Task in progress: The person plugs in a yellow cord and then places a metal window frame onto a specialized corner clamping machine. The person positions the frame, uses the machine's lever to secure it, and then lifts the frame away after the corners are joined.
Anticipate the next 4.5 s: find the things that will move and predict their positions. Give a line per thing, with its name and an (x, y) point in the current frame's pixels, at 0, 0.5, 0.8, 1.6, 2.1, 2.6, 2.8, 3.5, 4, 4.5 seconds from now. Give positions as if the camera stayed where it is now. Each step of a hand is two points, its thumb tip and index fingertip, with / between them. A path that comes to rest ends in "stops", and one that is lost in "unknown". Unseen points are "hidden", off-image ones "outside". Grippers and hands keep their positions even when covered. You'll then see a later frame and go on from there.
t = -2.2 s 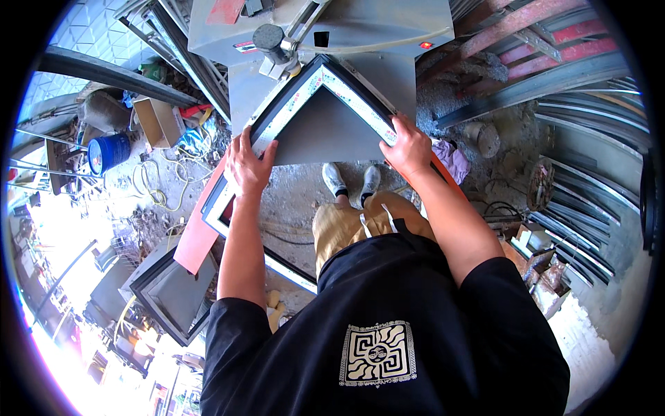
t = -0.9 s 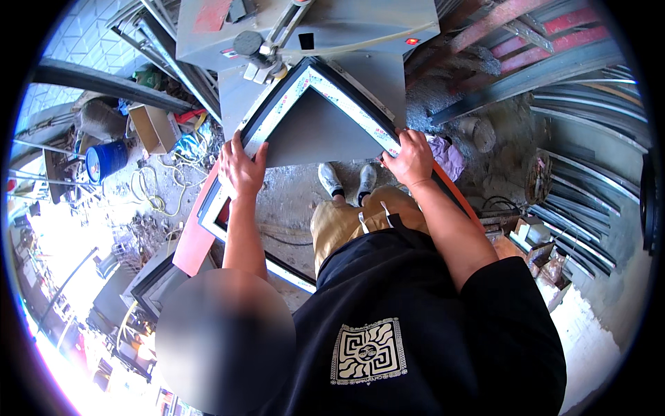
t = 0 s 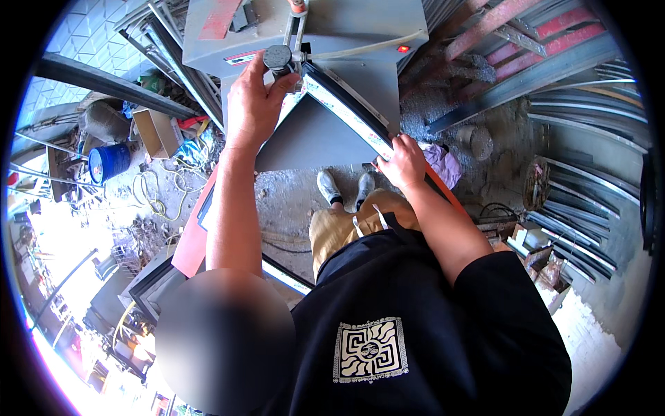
black and white metal window frame: (312, 83) (316, 87) (314, 88) (319, 89) (298, 96) (305, 92) (306, 91) (315, 90) (315, 90) (310, 89)
clamp swing arm with gray cylinder and orange lever: (286, 54) (294, 51) (291, 53) (301, 58) stops
left hand: (293, 71)/(278, 56) (308, 76)/(295, 58) (300, 75)/(290, 59) (251, 157)/(239, 129) (254, 161)/(242, 133) stops

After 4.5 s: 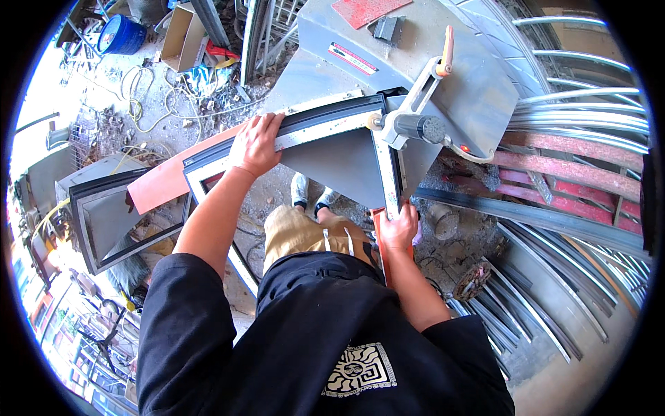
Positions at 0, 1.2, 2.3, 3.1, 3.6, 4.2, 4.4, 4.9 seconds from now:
black and white metal window frame: (364, 113) (368, 112) (367, 112) (373, 112) (367, 108) (337, 151) (326, 185) (317, 221)
clamp swing arm with gray cylinder and orange lever: (410, 111) (410, 111) (410, 111) (448, 118) (451, 127) stops
left hand: (279, 145)/(281, 112) (277, 145)/(282, 110) (279, 146)/(281, 112) (277, 143)/(282, 110) (273, 142)/(277, 103) (239, 183)/(247, 132) (235, 197)/(241, 146) (234, 210)/(235, 164)
right hand: (387, 209)/(401, 198) (387, 209)/(401, 198) (378, 198)/(409, 181) (434, 149)/(444, 151) (386, 250)/(408, 233) (387, 281)/(408, 268) (387, 289)/(408, 279) (381, 293)/(406, 288)

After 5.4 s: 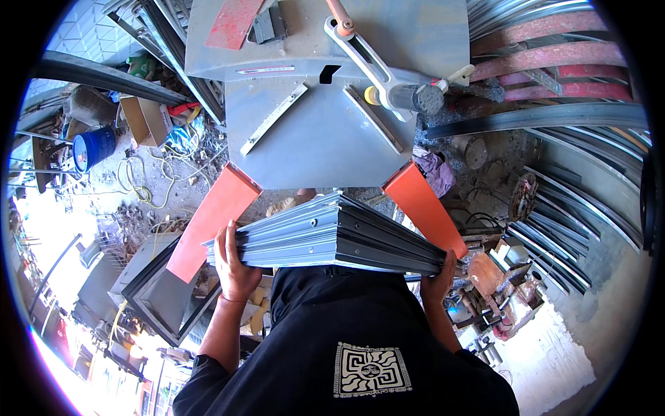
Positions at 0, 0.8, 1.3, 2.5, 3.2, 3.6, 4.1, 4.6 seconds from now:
black and white metal window frame: (337, 231) (360, 155) (333, 184) (313, 98) (320, 94) (342, 111) (315, 88) (324, 96)
left hand: (256, 250)/(231, 219) (230, 238)/(220, 181) (340, 199)/(354, 159) (285, 164)/(289, 123) (272, 145)/(284, 109) (293, 150)/(302, 116) (268, 137)/(276, 105) (279, 153)/(278, 117)
right hand: (425, 261)/(450, 247) (407, 274)/(425, 248) (375, 302)/(395, 291) (329, 300)/(343, 294) (388, 256)/(404, 247) (385, 178)/(404, 148) (376, 161)/(392, 135) (384, 174)/(401, 148)

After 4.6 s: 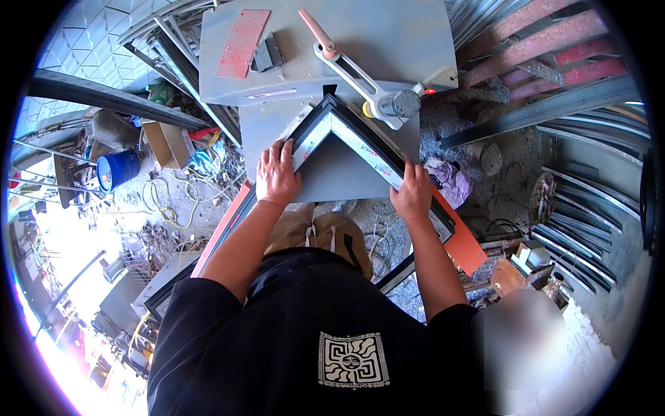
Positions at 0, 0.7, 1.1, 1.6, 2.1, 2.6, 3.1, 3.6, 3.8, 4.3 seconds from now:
black and white metal window frame: (331, 114) (333, 117) (331, 114) (331, 116) (330, 115) (329, 115) (330, 116) (319, 128) (330, 117) (330, 116)
clamp swing arm with gray cylinder and orange lever: (378, 96) (378, 96) (378, 96) (378, 96) (378, 96) (378, 96) (348, 106) (335, 102) (346, 105) (349, 102)
left hand: (293, 170)/(290, 136) (294, 168)/(292, 137) (293, 165)/(289, 136) (305, 161)/(289, 138) (308, 156)/(287, 139) (305, 156)/(285, 139) (314, 152)/(294, 136) stops
right hand: (395, 186)/(409, 158) (394, 183)/(408, 157) (393, 178)/(407, 154) (392, 180)/(407, 156) (392, 179)/(406, 153) (379, 143)/(415, 109) (340, 128)/(363, 115) (314, 124)/(340, 116) (332, 121)/(356, 110) (337, 120)/(360, 116)

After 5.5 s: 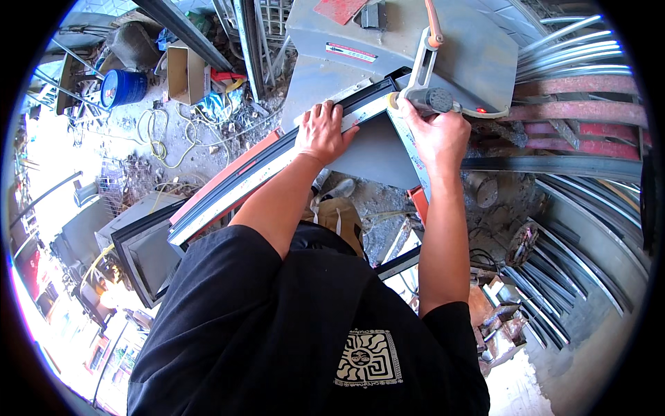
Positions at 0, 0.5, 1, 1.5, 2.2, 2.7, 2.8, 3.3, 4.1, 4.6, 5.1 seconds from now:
right hand: (403, 99)/(418, 99) (406, 117)/(425, 108) (417, 184)/(435, 167) (416, 185)/(433, 169) (413, 172)/(434, 155) stops

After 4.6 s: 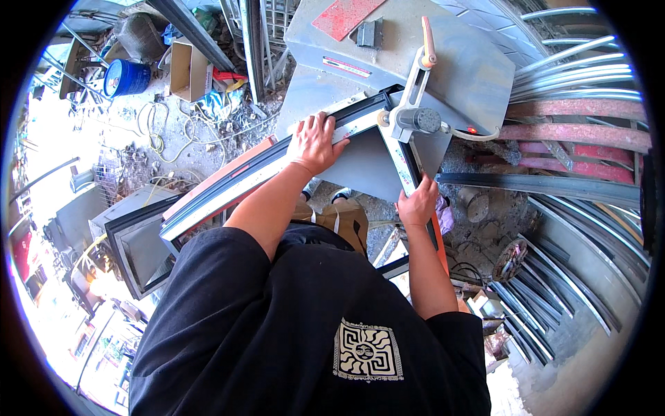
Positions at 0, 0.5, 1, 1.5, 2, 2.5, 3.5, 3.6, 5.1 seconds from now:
black and white metal window frame: (370, 112) (370, 112) (371, 112) (373, 111) (373, 111) (373, 110) (376, 111) (375, 112) (374, 145)
clamp swing arm with gray cylinder and orange lever: (412, 105) (412, 105) (412, 105) (412, 105) (412, 105) (412, 105) (442, 104) (449, 104) (440, 109)
left hand: (345, 140)/(332, 117) (345, 140)/(331, 115) (344, 140)/(331, 115) (345, 140)/(332, 115) (345, 140)/(332, 115) (344, 139)/(332, 115) (338, 139)/(326, 116) (338, 138)/(326, 116) (317, 181)/(338, 132)

